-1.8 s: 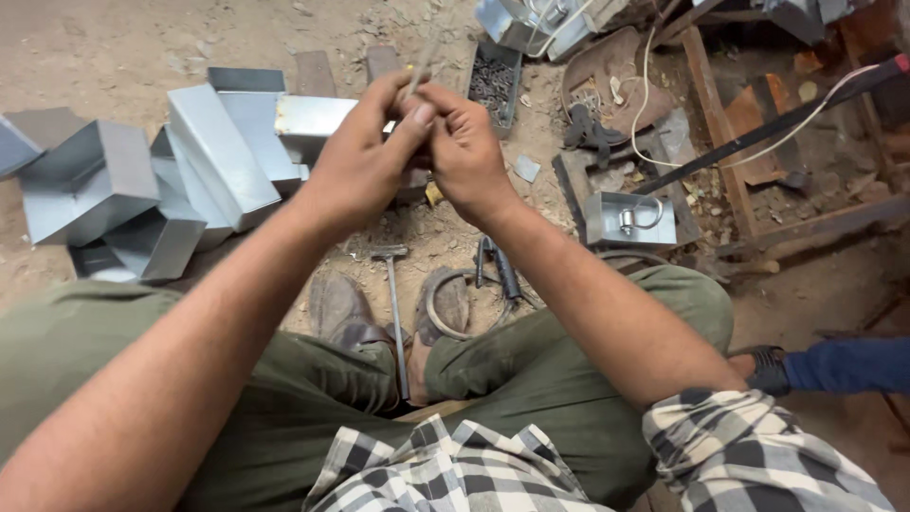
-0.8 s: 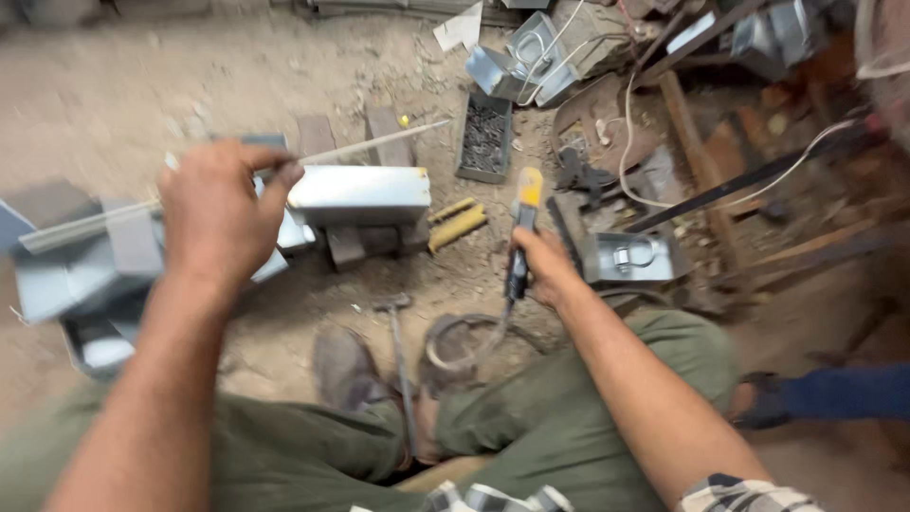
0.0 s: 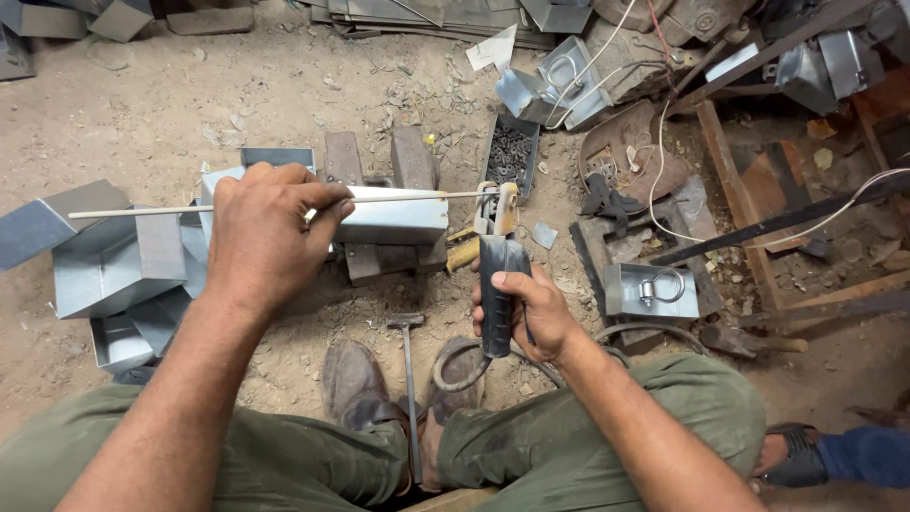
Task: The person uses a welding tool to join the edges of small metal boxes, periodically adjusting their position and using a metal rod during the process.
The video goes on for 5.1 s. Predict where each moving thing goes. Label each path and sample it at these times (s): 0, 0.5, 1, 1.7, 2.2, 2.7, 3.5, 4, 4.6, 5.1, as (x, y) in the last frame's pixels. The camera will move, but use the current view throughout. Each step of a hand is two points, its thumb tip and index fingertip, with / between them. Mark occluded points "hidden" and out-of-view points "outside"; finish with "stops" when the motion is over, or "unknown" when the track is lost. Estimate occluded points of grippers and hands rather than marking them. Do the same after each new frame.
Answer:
welding rod: (284, 205) (284, 204) (369, 153) (581, 146) (587, 175) (590, 191) (554, 286) stops
yellow and black electrode holder: (499, 267) (503, 273) (550, 272) (655, 276) (658, 299) (668, 319) (644, 423) stops
small sheet-metal box with scorched corners: (381, 215) (381, 215) (381, 215) (381, 234) (381, 240) (371, 202) stops
left hand: (348, 208)/(344, 200) (363, 213)/(357, 207) (383, 193)/(408, 164) (392, 282)/(388, 258) (369, 206)/(378, 189) (364, 206)/(354, 214) (348, 240)/(363, 199) (343, 246)/(361, 201) stops
right hand: (500, 278)/(481, 266) (495, 283)/(489, 280) (546, 278)/(525, 256) (648, 279)/(647, 261) (636, 305)/(645, 286) (639, 334)/(661, 301) (609, 443)/(633, 417) (614, 446)/(639, 417) stops

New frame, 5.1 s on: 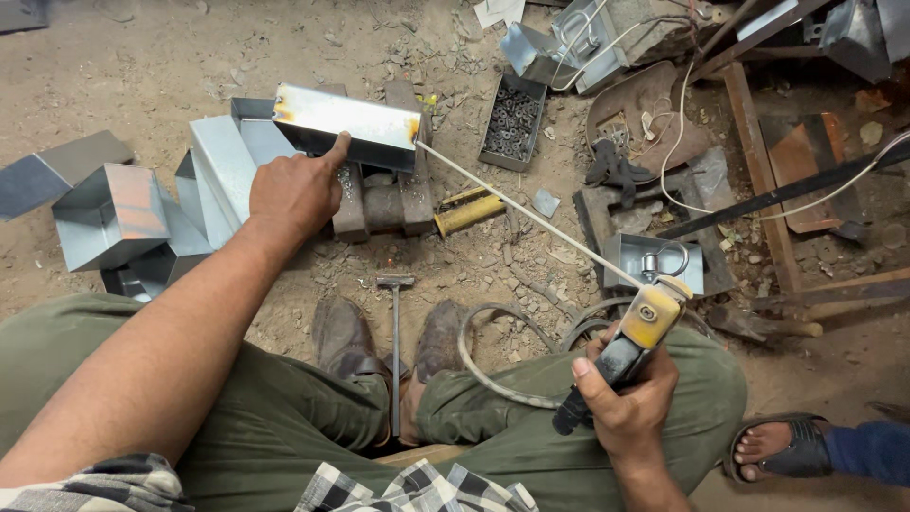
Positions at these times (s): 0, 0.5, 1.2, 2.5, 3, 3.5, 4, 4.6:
welding rod: (529, 215) (532, 214) (551, 205) (556, 201) (542, 204) (535, 194) stops
yellow and black electrode holder: (623, 354) (622, 355) (637, 355) (638, 348) (627, 344) (622, 330) stops
left hand: (328, 182)/(345, 136) (328, 185)/(344, 139) (328, 185)/(347, 136) (327, 185)/(344, 137) (340, 171)/(343, 138) (559, 389)/(560, 322) (568, 407)/(576, 352) (570, 408)/(573, 356)
right hand: (582, 364)/(606, 339) (582, 364)/(607, 339) (596, 361)/(619, 339) (599, 356)/(621, 330) (591, 348)/(612, 326) (582, 337)/(604, 316) stops

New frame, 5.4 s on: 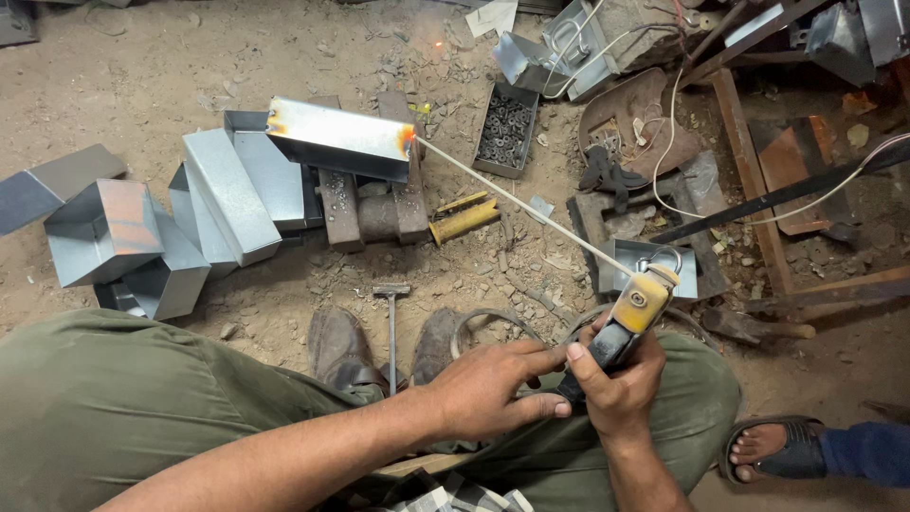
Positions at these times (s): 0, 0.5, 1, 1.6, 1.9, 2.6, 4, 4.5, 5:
yellow and black electrode holder: (614, 340) (616, 338) (617, 327) (613, 326) (611, 324) (608, 320) (606, 325) stops
left hand: (565, 414)/(564, 365) (559, 412)/(564, 360) (560, 401)/(568, 346) (561, 400)/(565, 349) (560, 401)/(569, 344) (553, 397)/(565, 340) (558, 401)/(561, 350) (559, 401)/(566, 343) (558, 403)/(562, 350)
right hand: (577, 347)/(596, 326) (574, 347)/(601, 324) (579, 336)/(598, 315) (574, 334)/(597, 314) (572, 331)/(596, 313) (569, 328)/(589, 310) (571, 334)/(592, 312) stops

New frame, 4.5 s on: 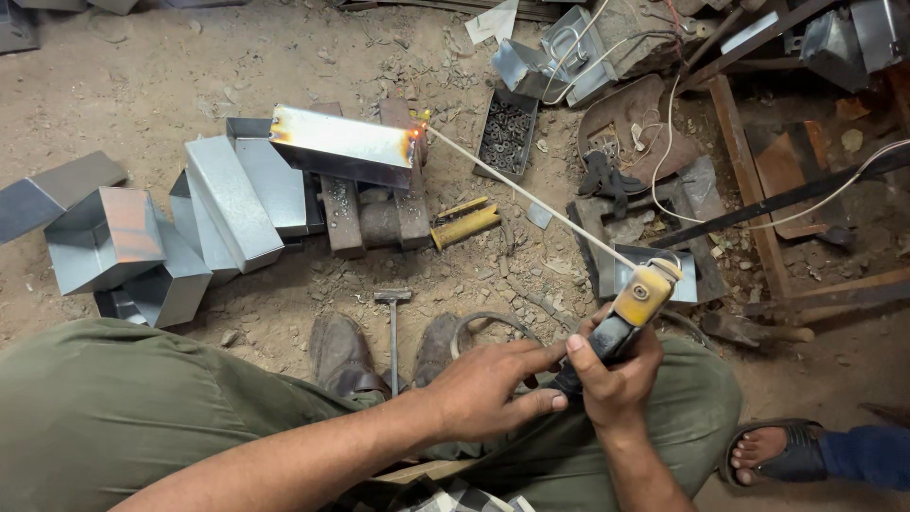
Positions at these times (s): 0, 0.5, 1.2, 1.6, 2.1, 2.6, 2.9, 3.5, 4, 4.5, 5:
welding rod: (532, 198) (527, 201) (539, 199) (537, 228) (527, 228) (531, 227) (527, 229) (530, 227) (546, 220) (579, 173) (571, 172)
yellow and black electrode holder: (614, 334) (610, 333) (618, 340) (623, 368) (615, 361) (617, 366) (613, 366) (616, 367) (628, 369) (652, 331) (633, 306)
left hand: (561, 406)/(568, 348) (561, 408)/(564, 355) (561, 409)/(564, 365) (564, 445)/(566, 384) (562, 442)/(565, 380) (560, 441)/(563, 379) (561, 442)/(562, 382) (560, 445)/(562, 398) (562, 440)/(569, 382) (547, 402)/(553, 346) (367, 246)/(357, 221)
right hand: (577, 338)/(597, 322) (574, 340)/(596, 320) (579, 342)/(603, 323) (586, 377)/(605, 351) (578, 371)/(596, 347) (578, 372)/(597, 349) (575, 374)/(595, 352) (575, 368)/(590, 361) (584, 375)/(609, 351) (608, 332)/(629, 314) (599, 307)/(619, 292)

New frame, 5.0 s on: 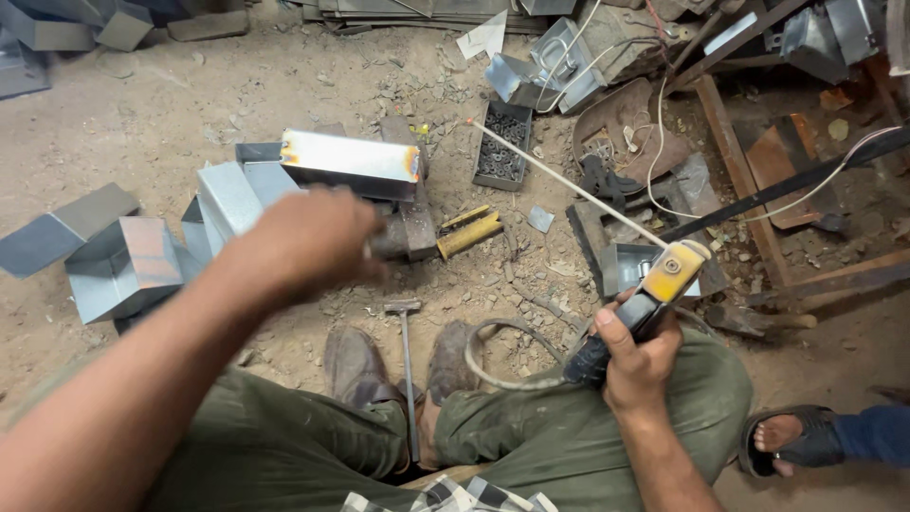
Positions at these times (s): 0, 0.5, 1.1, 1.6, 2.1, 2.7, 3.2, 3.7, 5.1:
yellow and black electrode holder: (638, 311) (633, 310) (637, 309) (637, 304) (639, 301) (628, 296) (629, 301) stops
small sheet-metal box with scorched corners: (350, 165) (355, 168) (358, 186) (348, 227) (345, 238) (353, 238) (349, 177) (336, 182) (282, 184)
left hand: (374, 269)/(363, 245) (353, 164)/(350, 170) (358, 180)/(350, 184) (293, 154)/(294, 173) (311, 181)/(311, 192) (304, 176)/(310, 188) (303, 156)/(303, 153) (292, 183)/(289, 184) (258, 191)/(247, 192)
right hand: (604, 314)/(624, 298) (598, 314)/(620, 295) (602, 306)/(627, 291) (602, 304)/(622, 289) (604, 303)/(623, 283) (591, 300)/(611, 283) (594, 302)/(614, 287) (596, 303)/(614, 286) (592, 308)/(609, 296)

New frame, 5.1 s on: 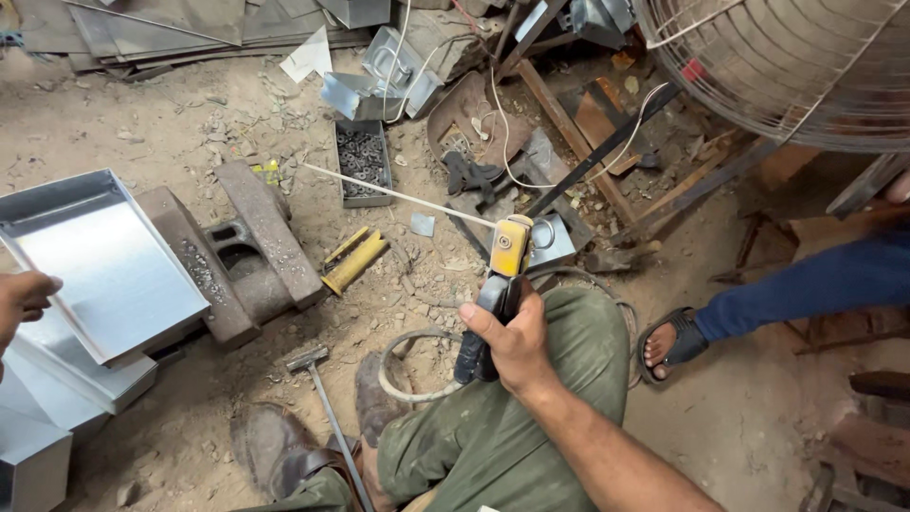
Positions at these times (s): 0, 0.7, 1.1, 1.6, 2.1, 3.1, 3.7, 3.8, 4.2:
small sheet-metal box with scorched corners: (97, 265) outside outside hidden outside stops
small sheet-metal box: outside outside outside outside outside outside outside outside (142, 240)
left hand: (61, 282)/(45, 287) (44, 256)/(30, 269) outside outside outside outside outside (68, 250)/(40, 228) (246, 218)/(242, 219)
right hand: (465, 310)/(479, 293) (470, 296)/(483, 276) (465, 296)/(477, 276) (467, 289)/(477, 274) (466, 289)/(477, 274) (471, 297)/(482, 281) (462, 305)/(480, 283) (465, 306)/(484, 284) (470, 304)/(489, 283)

